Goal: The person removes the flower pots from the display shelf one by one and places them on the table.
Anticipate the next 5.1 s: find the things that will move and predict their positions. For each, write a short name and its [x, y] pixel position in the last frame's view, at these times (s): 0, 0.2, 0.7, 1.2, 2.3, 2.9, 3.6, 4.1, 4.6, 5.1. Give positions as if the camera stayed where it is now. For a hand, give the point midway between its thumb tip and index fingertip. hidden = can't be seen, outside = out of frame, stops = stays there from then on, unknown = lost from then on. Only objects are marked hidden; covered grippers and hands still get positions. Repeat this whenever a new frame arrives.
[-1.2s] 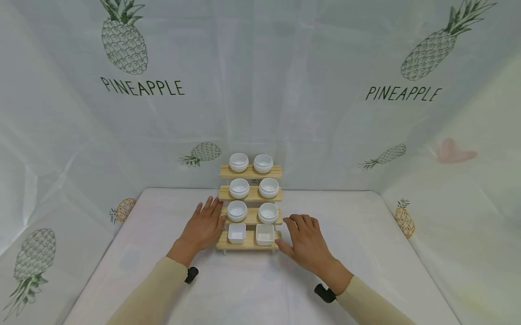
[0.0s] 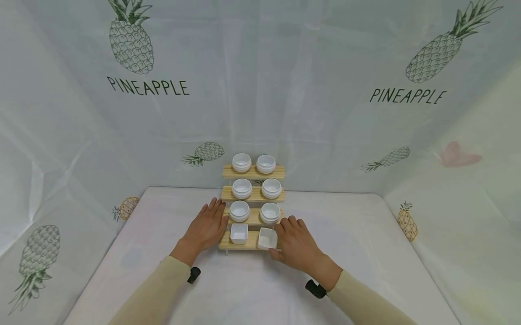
cream square flower pot: [267, 238] [272, 240] [305, 228] [302, 220] [299, 217] stops
right hand: [275, 244] [281, 247] [313, 233] [310, 223] [307, 218] [306, 215] [279, 217] [244, 238] stops

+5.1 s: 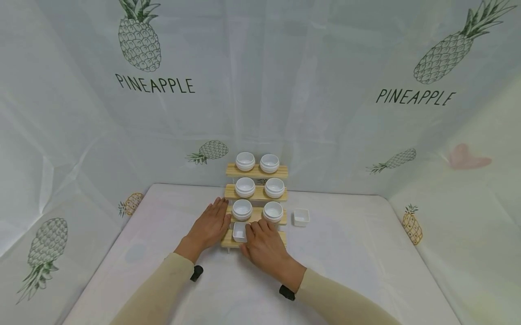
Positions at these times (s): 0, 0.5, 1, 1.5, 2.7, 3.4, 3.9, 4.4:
white square flower pot: [240, 232] [242, 232] [241, 235] [242, 236] [259, 236] [276, 234] [302, 231] [321, 222]
right hand: [246, 238] [246, 235] [246, 242] [249, 242] [266, 241] [285, 240] [309, 235] [330, 226]

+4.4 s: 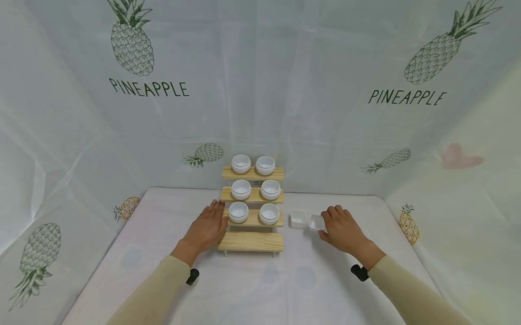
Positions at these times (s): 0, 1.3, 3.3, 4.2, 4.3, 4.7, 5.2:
right hand: [326, 227] [322, 223] [271, 217] [272, 221] [272, 221] [274, 223] [281, 223]

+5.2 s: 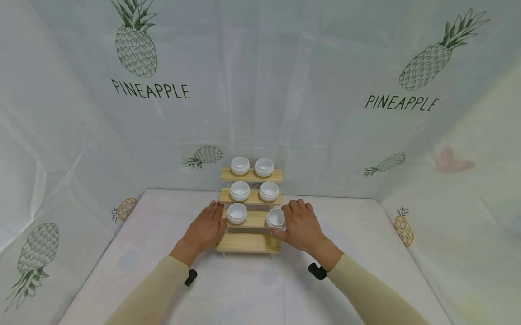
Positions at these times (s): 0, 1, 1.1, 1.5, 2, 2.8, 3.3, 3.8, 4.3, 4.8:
round white flower pot: [276, 219] [298, 235] stops
right hand: [279, 224] [302, 241] [302, 243] [301, 246] [301, 244] [301, 243] [293, 231] [257, 223] [240, 218] [240, 218]

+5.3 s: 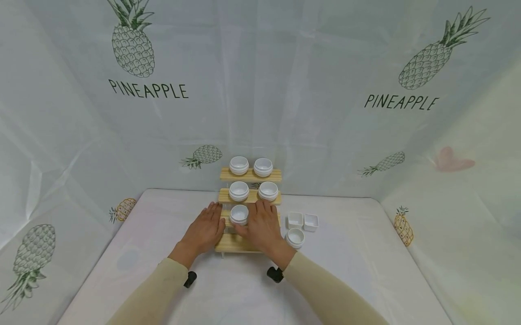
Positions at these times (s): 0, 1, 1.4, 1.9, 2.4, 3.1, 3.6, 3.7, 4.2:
round white flower pot: [239, 215] [239, 217] [239, 217] [240, 217] [247, 217] [262, 215] [279, 213] [282, 213] [298, 213]
right hand: [242, 219] [241, 221] [241, 221] [242, 221] [249, 222] [265, 221] [284, 218] [288, 217] [303, 218]

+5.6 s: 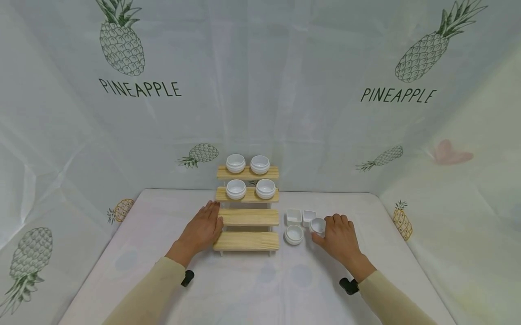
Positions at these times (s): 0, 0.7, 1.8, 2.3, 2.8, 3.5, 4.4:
round white flower pot: [318, 227] [313, 234] [313, 236] [311, 238] [311, 238] hidden hidden
right hand: [323, 232] [318, 239] [317, 242] [315, 231] [290, 202] [268, 196] [270, 198]

